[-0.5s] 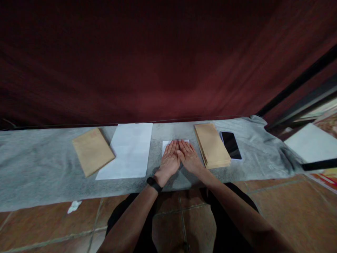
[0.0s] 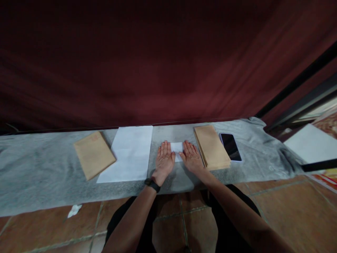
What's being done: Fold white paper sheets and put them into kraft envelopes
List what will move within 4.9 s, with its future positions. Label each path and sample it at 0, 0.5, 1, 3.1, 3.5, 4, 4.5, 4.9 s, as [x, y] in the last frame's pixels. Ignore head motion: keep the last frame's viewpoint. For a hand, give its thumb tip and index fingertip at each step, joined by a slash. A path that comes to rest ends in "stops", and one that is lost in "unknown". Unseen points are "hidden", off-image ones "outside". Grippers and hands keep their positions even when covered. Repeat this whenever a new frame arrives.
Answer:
right hand: [181, 154]/[184, 143] [182, 153]/[188, 143] [182, 153]/[188, 143] [188, 150]/[188, 146] [188, 151]/[188, 142] [179, 161]/[179, 150] [182, 161]/[180, 150] [183, 163]/[179, 151]

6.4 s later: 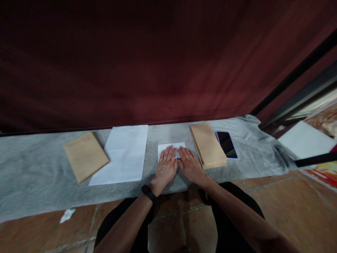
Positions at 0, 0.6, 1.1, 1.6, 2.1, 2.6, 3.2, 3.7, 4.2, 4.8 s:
left hand: [175, 161]/[176, 150] [176, 161]/[177, 150] [178, 162]/[179, 152] [183, 158]/[186, 150] [184, 150]/[185, 142] [188, 164]/[188, 154] [184, 159]/[185, 150] [170, 156]/[167, 146] [161, 154]/[156, 146] [162, 148]/[164, 146]
right hand: [180, 161]/[179, 151] [181, 163]/[179, 153] [181, 174]/[180, 162] [181, 174]/[180, 163] [180, 173]/[180, 162] [180, 174]/[180, 164] [181, 174]/[180, 163] [182, 174]/[182, 161] [182, 171]/[182, 159] [184, 161]/[178, 154]

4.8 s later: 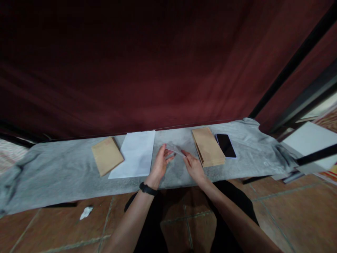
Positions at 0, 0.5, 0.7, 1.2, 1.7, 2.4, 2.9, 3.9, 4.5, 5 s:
folded white paper sheet: [175, 150] [180, 156] [177, 159] [176, 163] [175, 163] [183, 150] [183, 150] [183, 150] [176, 163] [177, 163]
kraft envelope: [107, 155] [107, 155] [107, 155] [105, 154] [100, 164] [164, 160] [167, 161] [167, 158] [150, 155] [151, 161]
left hand: [166, 147]/[168, 146] [173, 159]/[172, 152] [168, 157]/[167, 152] [111, 164]/[99, 163] [109, 172]/[103, 173] [173, 169]/[168, 167] [177, 177]/[177, 150] [177, 168]/[176, 146] [157, 162]/[155, 142] [156, 171]/[156, 148]
right hand: [184, 158]/[180, 153] [187, 154]/[187, 153] [187, 156]/[188, 155] [188, 159]/[186, 158] [184, 159]/[183, 153] [178, 164]/[177, 164] [180, 160]/[179, 161] [186, 155]/[185, 158] [186, 155]/[188, 149] [185, 161]/[187, 158]

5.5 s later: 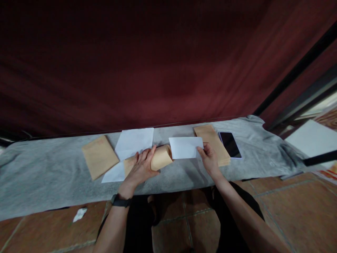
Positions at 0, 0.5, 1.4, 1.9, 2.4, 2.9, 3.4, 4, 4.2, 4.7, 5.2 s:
kraft envelope: [148, 161] [148, 159] [165, 159] [166, 158] [175, 143] [174, 143] [176, 147] stops
left hand: [157, 171]/[155, 146] [157, 167]/[156, 144] [173, 169]/[175, 146] [174, 168]/[176, 147] unknown
right hand: [199, 148]/[199, 148] [194, 151]/[194, 154] [188, 156]/[184, 158] [189, 156]/[190, 148] [191, 155]/[191, 153] [189, 157]/[191, 152] [188, 161]/[184, 156] [185, 165]/[180, 158] [184, 168]/[180, 160] [184, 170]/[181, 161] [186, 171]/[181, 162]

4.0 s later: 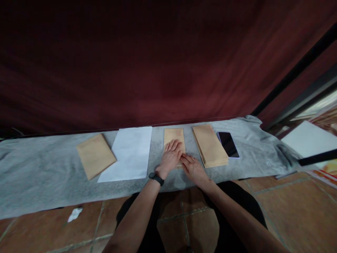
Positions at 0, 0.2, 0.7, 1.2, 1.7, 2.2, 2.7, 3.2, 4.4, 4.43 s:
left hand: [181, 152]/[182, 145] [180, 148]/[181, 142] [183, 141]/[184, 133] [180, 165]/[182, 155] [175, 168]/[178, 165] [175, 165]/[178, 165] [170, 163]/[173, 159] [170, 163]/[169, 155] unknown
right hand: [183, 165]/[179, 158] [182, 168]/[178, 159] [182, 170]/[179, 160] [184, 171]/[179, 162] [186, 168]/[182, 163] [181, 173]/[176, 165] [180, 178]/[179, 165] stops

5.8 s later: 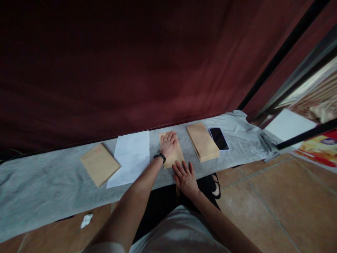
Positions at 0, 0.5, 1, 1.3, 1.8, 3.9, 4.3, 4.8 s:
left hand: [176, 142]/[177, 134] [177, 154]/[179, 145] [174, 178]/[172, 164] [175, 179]/[174, 165] [175, 179]/[172, 166] [173, 163]/[167, 155] [170, 165]/[167, 158] [172, 166]/[171, 158]
right hand: [175, 177]/[172, 166] [175, 177]/[173, 167] [176, 176]/[174, 166] [180, 174]/[179, 163] [164, 157]/[161, 152] [175, 161]/[173, 167] [172, 168]/[169, 171] [179, 178]/[176, 168]

